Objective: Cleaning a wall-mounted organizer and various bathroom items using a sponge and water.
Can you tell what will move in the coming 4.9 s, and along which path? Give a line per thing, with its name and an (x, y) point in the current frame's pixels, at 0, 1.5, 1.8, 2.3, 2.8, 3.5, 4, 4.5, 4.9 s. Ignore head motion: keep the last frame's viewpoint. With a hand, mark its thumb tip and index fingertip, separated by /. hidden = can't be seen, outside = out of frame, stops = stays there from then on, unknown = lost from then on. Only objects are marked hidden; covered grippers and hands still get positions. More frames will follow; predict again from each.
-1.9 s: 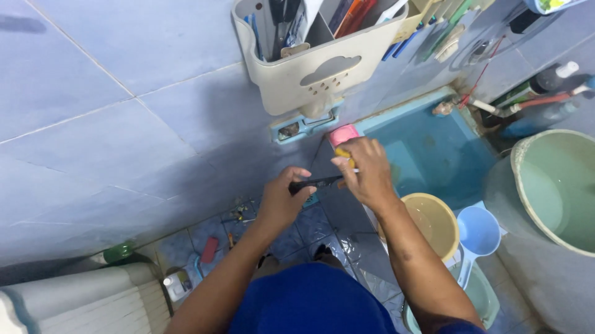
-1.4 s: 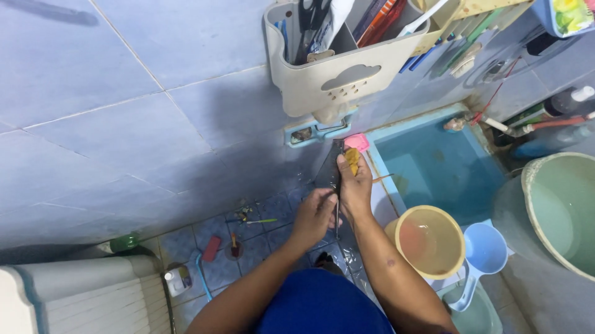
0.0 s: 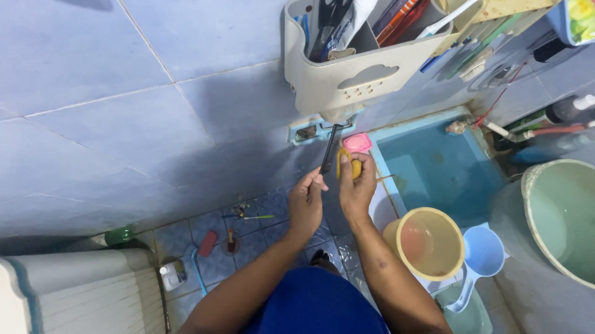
black tail comb: (328, 156) (312, 173) (313, 180) (314, 180) (315, 183) (315, 182) (315, 181) (306, 183) (329, 184)
yellow sponge: (350, 165) (344, 190) (362, 184) (347, 187) (345, 187) (348, 189) (351, 184) (343, 193) (367, 198)
left hand: (319, 177)/(322, 166) (322, 178)/(324, 180) (319, 185)/(319, 186) (320, 184)/(318, 183) (321, 185)/(320, 185) (322, 187)/(321, 186) (320, 186)/(319, 185) (311, 184)/(312, 186) (336, 188)/(336, 186)
right hand: (343, 160)/(348, 159) (328, 189)/(337, 176) (348, 179)/(348, 171) (330, 195)/(332, 183) (344, 188)/(338, 181) (336, 194)/(334, 187) (341, 185)/(336, 182) (329, 188)/(326, 193) (346, 200)/(351, 193)

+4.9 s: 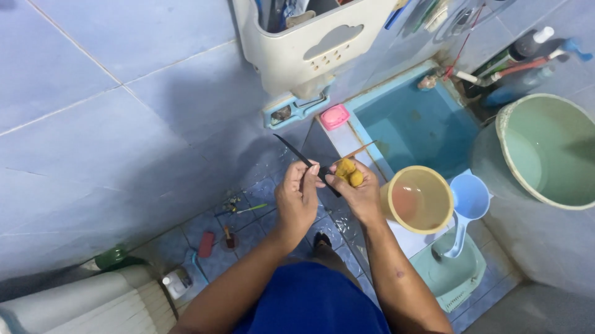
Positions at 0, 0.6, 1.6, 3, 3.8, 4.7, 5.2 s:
black tail comb: (310, 165) (363, 162) (385, 164) (373, 144) (383, 143) (396, 157) (387, 167)
yellow sponge: (350, 172) (394, 158) hidden (391, 165) (400, 158) (419, 149) (411, 157)
left hand: (316, 168)/(316, 165) (381, 165)/(378, 162) (389, 179)/(390, 169) (375, 164)/(374, 159) (381, 168)/(381, 170) (389, 181)/(388, 179) (392, 191)/(391, 190)
right hand: (329, 178)/(333, 171) (383, 160)/(378, 159) (398, 197)/(404, 194) (377, 159)/(377, 156) (384, 154)/(381, 147) (406, 134)/(409, 148) (397, 146)/(406, 161)

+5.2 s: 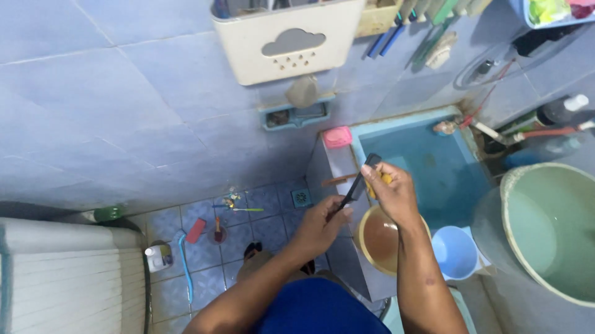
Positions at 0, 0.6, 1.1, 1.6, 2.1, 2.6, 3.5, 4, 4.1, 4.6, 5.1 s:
black tail comb: (354, 187) (204, 87) outside outside outside hidden hidden hidden hidden hidden hidden
yellow sponge: (377, 183) (344, 196) (355, 226) (357, 229) (359, 227) (403, 240) hidden hidden hidden (320, 140) (323, 148)
orange tail comb: (341, 179) (341, 179) (341, 179) (341, 179) (341, 179) (341, 179) (348, 156) (341, 139) (339, 135) (314, 126) (308, 138)
left hand: (349, 212)/(350, 211) (218, 98)/(125, 44) outside outside (307, 160)/(302, 156) (334, 179)/(316, 173) (334, 156)/(331, 159) (341, 139)/(333, 139) (321, 140)/(321, 135) (303, 152)/(305, 154) (307, 152)/(308, 155)
right hand: (365, 167)/(373, 186) (341, 177)/(334, 186) (351, 206)/(346, 215) (353, 211)/(347, 221) (353, 213)/(350, 223) (399, 238)/(403, 233) (394, 208)/(398, 213) (340, 154)/(343, 148) (333, 145)/(335, 148) (311, 132)/(323, 120) (311, 141)/(309, 150)

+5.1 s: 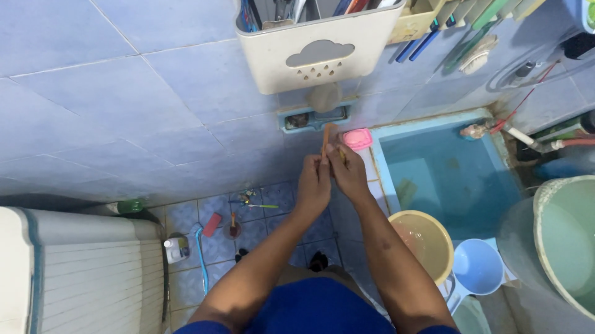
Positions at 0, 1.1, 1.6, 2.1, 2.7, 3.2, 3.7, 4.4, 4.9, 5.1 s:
yellow sponge: (342, 155) (373, 158) (359, 166) (356, 161) (350, 178) (311, 215) (276, 222) (247, 206) (243, 203) (252, 199)
orange tail comb: (326, 144) (352, 146) (332, 153) (332, 160) (323, 196) (305, 230) (269, 222) (238, 207) (236, 204) (244, 197)
green and white toothbrush: (263, 206) (263, 206) (263, 206) (263, 206) (263, 206) (263, 206) (263, 206) (263, 206) (275, 191) (278, 191)
left hand: (325, 159)/(326, 161) (346, 162)/(349, 153) (330, 159)/(341, 159) (326, 164)/(336, 164) (310, 173)/(334, 178) (317, 216)/(318, 217) (281, 218)/(284, 222) (250, 205)/(241, 201) (247, 202)/(234, 197) (257, 199)/(249, 193)
right hand: (330, 147)/(327, 156) (374, 147)/(378, 148) (351, 159)/(358, 159) (348, 155)/(354, 155) (356, 173)/(354, 168) (328, 217)/(328, 220) (292, 214)/(297, 219) (279, 199)/(276, 189) (280, 196)/(279, 198) (283, 201)/(280, 203)

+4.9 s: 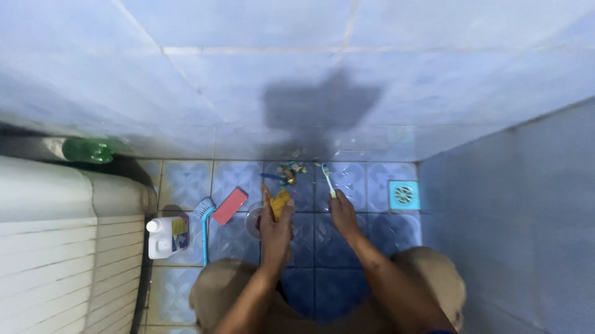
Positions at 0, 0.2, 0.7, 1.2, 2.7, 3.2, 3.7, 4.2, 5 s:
yellow sponge: (280, 202) (309, 205) outside hidden hidden hidden hidden hidden hidden
orange tail comb: (267, 200) (294, 197) outside outside outside hidden hidden hidden hidden
green and white toothbrush: (331, 187) (371, 205) hidden hidden hidden hidden hidden hidden hidden
left hand: (290, 204)/(264, 185) (322, 211)/(304, 189) outside outside outside unknown
right hand: (335, 198)/(330, 201) (361, 220)/(354, 222) unknown

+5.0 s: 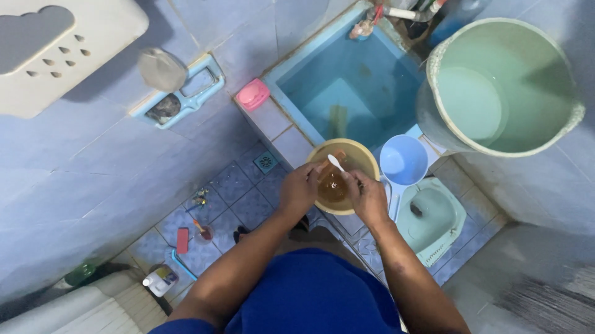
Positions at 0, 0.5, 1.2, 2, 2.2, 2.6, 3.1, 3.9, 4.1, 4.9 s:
orange tail comb: (328, 164) (328, 164) (326, 165) (314, 155) (320, 155) (325, 150) (329, 161) (329, 153) (331, 148) (329, 158)
green and white toothbrush: (341, 168) (339, 171) (340, 178) (338, 178) (339, 174) (334, 173) (340, 177) (342, 178) (337, 175) (359, 173)

